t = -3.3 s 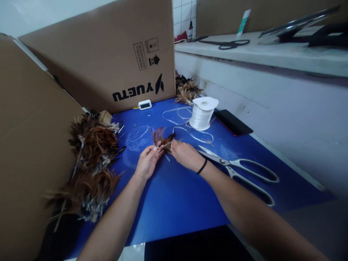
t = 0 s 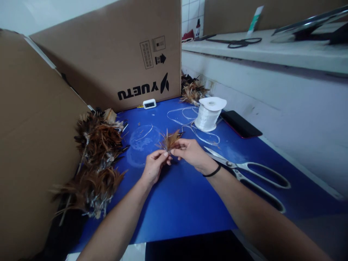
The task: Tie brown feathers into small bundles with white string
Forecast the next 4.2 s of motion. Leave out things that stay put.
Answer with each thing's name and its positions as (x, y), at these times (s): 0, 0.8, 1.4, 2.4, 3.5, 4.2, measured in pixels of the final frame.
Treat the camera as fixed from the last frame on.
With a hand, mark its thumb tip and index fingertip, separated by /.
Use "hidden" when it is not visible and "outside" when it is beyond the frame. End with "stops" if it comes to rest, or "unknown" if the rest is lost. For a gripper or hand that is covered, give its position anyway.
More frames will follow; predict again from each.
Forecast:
right hand: (170, 152)/(170, 150) (169, 148)/(169, 152) (170, 144)/(172, 148) (167, 146)/(173, 153) (166, 151)/(168, 150) (165, 155)/(166, 154)

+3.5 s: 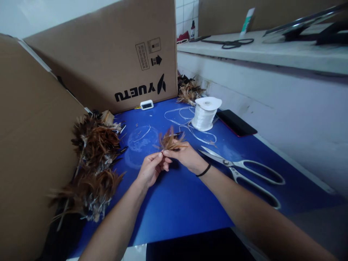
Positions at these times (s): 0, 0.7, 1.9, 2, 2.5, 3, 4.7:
loose bunch of brown feathers: (169, 141) (168, 145) (159, 148) (158, 147) (155, 143) (157, 144) (147, 137)
small dark feather bundle: hidden hidden hidden hidden (124, 147) (134, 134) (140, 133)
small reddish-brown feather bundle: hidden hidden hidden hidden hidden (133, 152) (127, 138)
left hand: (163, 153)/(169, 158) (164, 155)/(165, 160) (150, 160)/(156, 164) (147, 160)/(153, 163) (145, 154)/(148, 158) (151, 154)/(154, 158) (145, 149)/(148, 151)

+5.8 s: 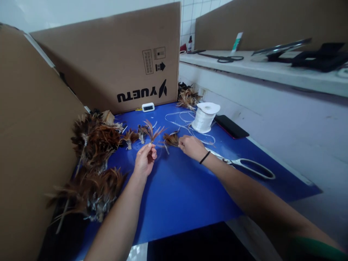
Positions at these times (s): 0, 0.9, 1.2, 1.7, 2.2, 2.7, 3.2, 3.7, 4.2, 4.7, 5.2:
loose bunch of brown feathers: (153, 134) (169, 134) (170, 136) (170, 138) (173, 138) (175, 138) (175, 138) (177, 138) (176, 139) (181, 138) (182, 138)
brown feather bundle with pale quills: (172, 139) (182, 143) (181, 143) (183, 143) (183, 143) hidden hidden hidden hidden hidden hidden
left hand: (152, 145)/(154, 146) (168, 144)/(168, 146) (169, 144)/(168, 146) (171, 145)/(171, 147) (171, 146)/(172, 148) (174, 147)/(175, 149) (174, 147)/(175, 149) (175, 149)/(177, 150) (172, 148)/(173, 149) (176, 151)/(179, 152) (178, 153)/(179, 152)
right hand: (180, 145)/(180, 147) (179, 150)/(179, 147) (180, 149)/(178, 144) (184, 140)/(185, 136) (182, 140)/(183, 138) (180, 140)/(182, 139) (178, 143)/(180, 142) (178, 145)/(180, 144) (172, 148)/(175, 146) (177, 142)/(179, 146) (178, 144)/(181, 150)

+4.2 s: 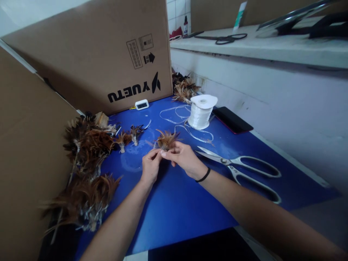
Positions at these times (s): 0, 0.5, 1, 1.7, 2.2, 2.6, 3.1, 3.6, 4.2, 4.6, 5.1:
left hand: (163, 151)/(165, 152) (167, 155)/(171, 155) (169, 157)/(170, 156) (168, 156)/(169, 155) (167, 155)/(171, 160) (167, 157)/(167, 160) (167, 157)/(168, 158) (167, 158)/(167, 155) (166, 156)/(168, 158) stops
right hand: (161, 153)/(166, 149) (166, 146)/(170, 150) (167, 148)/(172, 153) (165, 148)/(168, 153) (166, 151)/(171, 161) (165, 154)/(167, 162) (165, 153)/(167, 157) (164, 151)/(168, 154) (164, 151)/(167, 153) (164, 152)/(167, 154) (163, 154)/(167, 159)

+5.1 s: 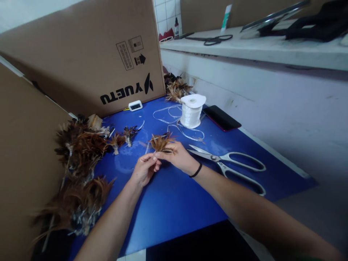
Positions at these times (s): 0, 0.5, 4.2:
spool of white string: (192, 111) (192, 111) (198, 120)
right hand: (154, 154)/(159, 158) (172, 136)/(174, 122) (188, 105)/(189, 106)

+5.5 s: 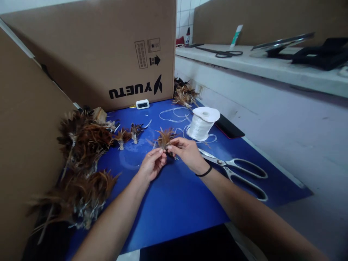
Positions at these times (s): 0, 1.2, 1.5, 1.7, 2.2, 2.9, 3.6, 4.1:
loose bunch of brown feathers: (165, 139) (166, 139) (166, 140) (167, 140) (168, 141) (170, 142) stops
left hand: (164, 151)/(164, 152) (166, 152)/(166, 153) (166, 152)/(166, 154) (166, 153)/(166, 155) (166, 153)/(164, 156) (170, 154)/(170, 155) stops
right hand: (168, 148)/(168, 144) (168, 148)/(169, 146) (168, 149)/(169, 147) (168, 150)/(169, 147) (167, 152)/(168, 147) (167, 150)/(173, 157) (170, 147)/(168, 153) (167, 147)/(168, 156)

